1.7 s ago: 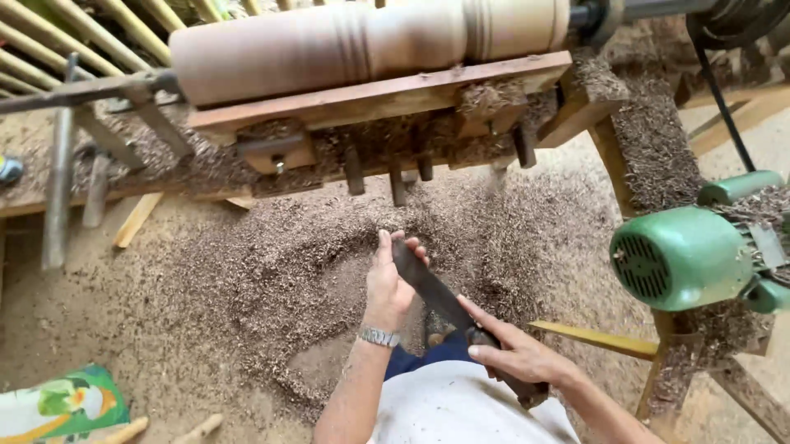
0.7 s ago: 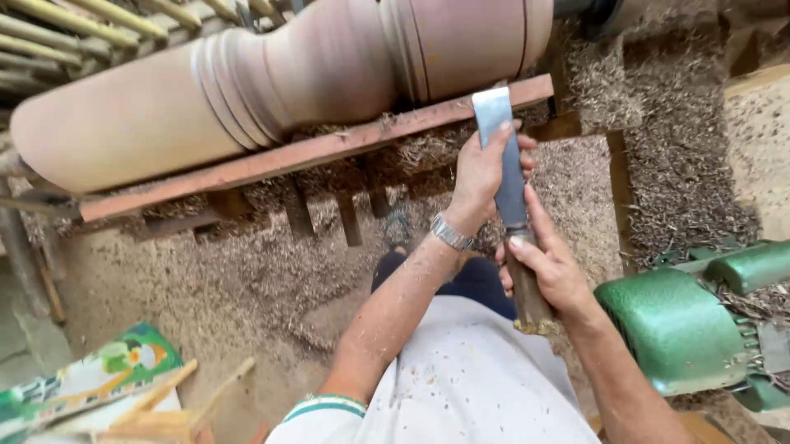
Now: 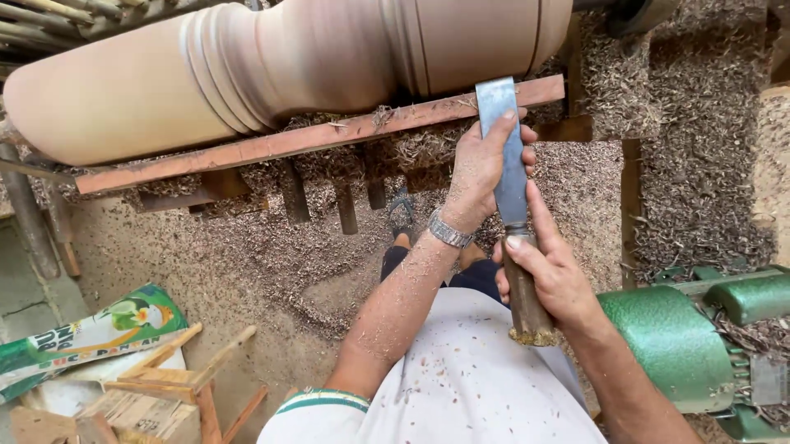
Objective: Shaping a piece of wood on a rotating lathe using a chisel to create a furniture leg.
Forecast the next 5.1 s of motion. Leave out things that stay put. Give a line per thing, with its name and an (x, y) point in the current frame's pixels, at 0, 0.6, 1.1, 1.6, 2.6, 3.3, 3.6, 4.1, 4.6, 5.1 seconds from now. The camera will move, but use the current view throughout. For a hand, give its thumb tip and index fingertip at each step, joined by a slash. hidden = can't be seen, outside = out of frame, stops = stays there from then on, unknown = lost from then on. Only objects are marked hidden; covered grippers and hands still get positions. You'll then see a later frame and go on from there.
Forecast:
flat steel chisel with wooden handle: (513, 213) (516, 211) (513, 213) (507, 214) (481, 217) (472, 219) (468, 218) (453, 231) (528, 212) (529, 213)
left hand: (508, 113)/(519, 116) (509, 111)/(520, 117) (505, 110)/(518, 113) (500, 113)/(512, 115) (474, 118)/(488, 121) (466, 120)/(478, 125) (463, 121)/(476, 124) (431, 134)/(459, 136) (521, 114)/(536, 113) (522, 115)/(533, 112)
right hand: (514, 243)/(533, 186) (516, 239)/(536, 183) (513, 241)/(533, 183) (506, 241)/(526, 182) (479, 243)/(501, 187) (470, 245)/(494, 189) (465, 247)/(489, 190) (458, 271)/(480, 203) (531, 240)/(547, 181) (531, 240)/(548, 182)

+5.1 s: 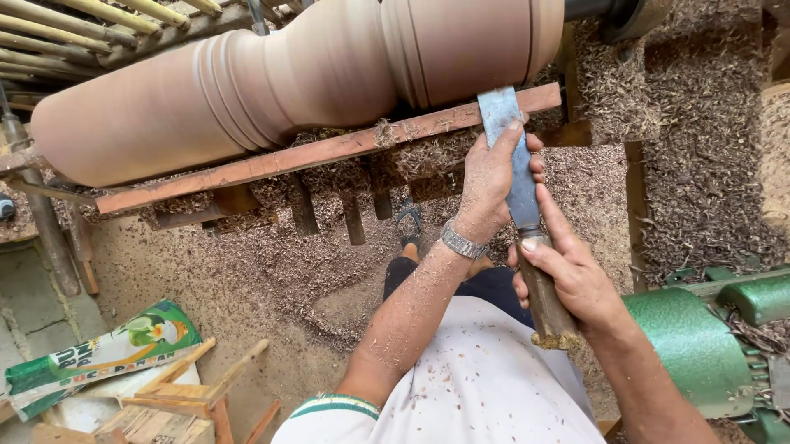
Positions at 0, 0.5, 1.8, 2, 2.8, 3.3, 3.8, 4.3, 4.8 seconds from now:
flat steel chisel with wooden handle: (526, 218) (519, 219) (356, 262) (352, 251) (378, 247) (380, 246) (382, 247) (389, 246) (400, 245)
left hand: (515, 123)/(526, 119) (507, 126)/(516, 125) (315, 191)/(332, 186) (336, 179)/(355, 172) (363, 163)/(380, 157) (362, 156)/(382, 157) (359, 156)/(377, 155) (366, 159)/(381, 160) (370, 159)/(387, 161)
right hand: (528, 245)/(543, 187) (521, 246)/(536, 188) (364, 295)/(368, 236) (348, 288)/(369, 229) (365, 279)/(391, 219) (373, 278)/(396, 219) (377, 279)/(397, 218) (384, 278)/(402, 217) (401, 277)/(413, 218)

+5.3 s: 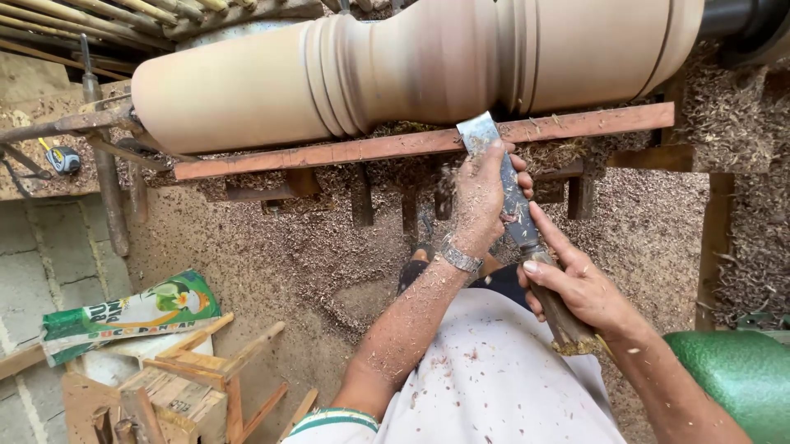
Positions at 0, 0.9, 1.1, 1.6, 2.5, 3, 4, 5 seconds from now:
flat steel chisel with wooden handle: (525, 234) (553, 224) (556, 225) (569, 221) (574, 211) (582, 208) (595, 204) (586, 211)
left hand: (496, 142)/(511, 149) (511, 137)/(526, 148) (513, 137)/(526, 148) (517, 135)/(530, 147) (517, 132)/(539, 150) (517, 130)/(533, 141) (519, 133)/(537, 169) (524, 130)/(548, 143)
right hand: (529, 267)/(535, 207) (562, 255)/(559, 195) (566, 253)/(562, 195) (579, 249)/(567, 190) (592, 241)/(572, 185) (594, 235)/(579, 181) (609, 231)/(588, 179) (600, 243)/(582, 186)

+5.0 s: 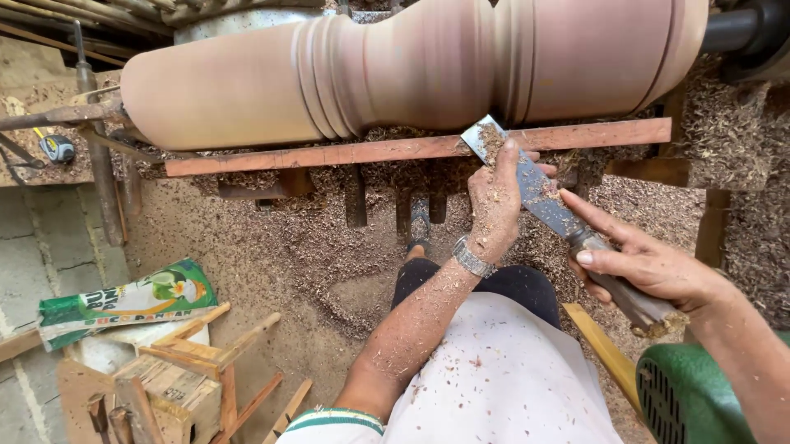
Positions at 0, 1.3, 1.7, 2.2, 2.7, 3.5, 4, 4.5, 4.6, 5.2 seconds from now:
flat steel chisel with wooden handle: (568, 226) (506, 248) (485, 250) (461, 248) (451, 247) (433, 249) (424, 249) (417, 250) stops
left hand: (509, 141)/(534, 154) (488, 158)/(507, 163) (478, 159)/(495, 162) (463, 161)/(481, 162) (458, 160)/(475, 159) (443, 162)/(461, 162) (437, 164)/(455, 163) (432, 164)/(448, 165) stops
right hand: (579, 259)/(567, 199) (503, 285)/(518, 225) (478, 284)/(503, 226) (451, 283)/(483, 229) (440, 281)/(474, 228) (420, 281)/(456, 230) (409, 281)/(449, 231) (400, 281)/(441, 232) stops

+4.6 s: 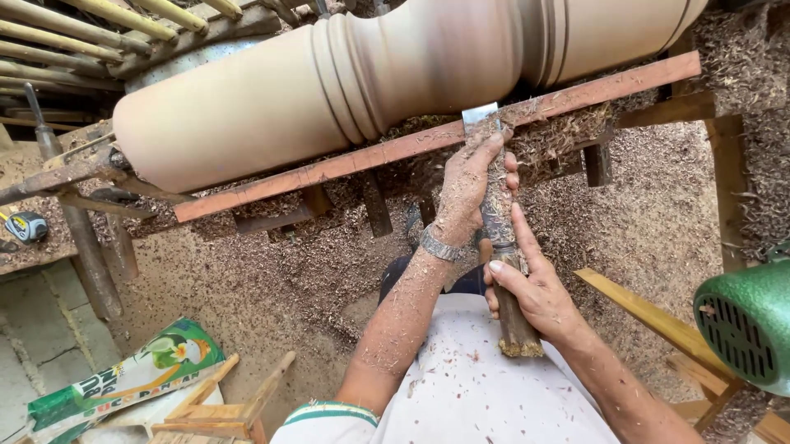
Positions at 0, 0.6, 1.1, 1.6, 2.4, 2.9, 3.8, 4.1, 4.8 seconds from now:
flat steel chisel with wooden handle: (499, 232) (497, 233) (489, 235) (486, 236) (481, 237) (477, 236) (472, 236) stops
left hand: (497, 139)/(510, 136) (496, 137)/(510, 135) (491, 141)/(505, 137) (490, 140)/(505, 138) (490, 143)/(505, 140) (490, 142)/(504, 141) (485, 143)/(501, 147) stops
right hand: (496, 268)/(519, 208) (492, 269)/(516, 208) (482, 270)/(510, 211) (478, 269)/(509, 212) (470, 271)/(503, 215) (465, 271)/(500, 215) (460, 269)/(494, 213) stops

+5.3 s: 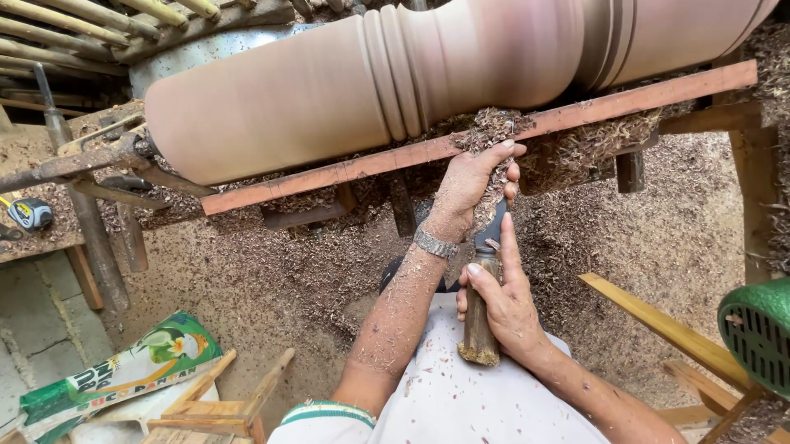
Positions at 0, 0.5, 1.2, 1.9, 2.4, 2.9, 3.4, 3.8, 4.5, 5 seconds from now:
flat steel chisel with wooden handle: (488, 239) (494, 237) (504, 240) (520, 239) (516, 237) (436, 267) (438, 264) (438, 265) (431, 263) (430, 264)
left hand: (509, 145)/(522, 151) (514, 143)/(526, 147) (519, 143)/(532, 145) (529, 143)/(540, 144) (514, 148)/(530, 145) (411, 190)/(428, 176) (425, 175)/(440, 169) (425, 174)/(439, 170) (417, 172)/(434, 169) (418, 174)/(435, 171)
right hand: (475, 271)/(509, 217) (483, 269)/(517, 215) (495, 272)/(526, 216) (515, 273)/(540, 215) (510, 279)/(535, 216) (440, 310)/(451, 243) (432, 305)/(454, 241) (431, 309)/(451, 242) (423, 302)/(443, 240) (424, 301)/(446, 240)

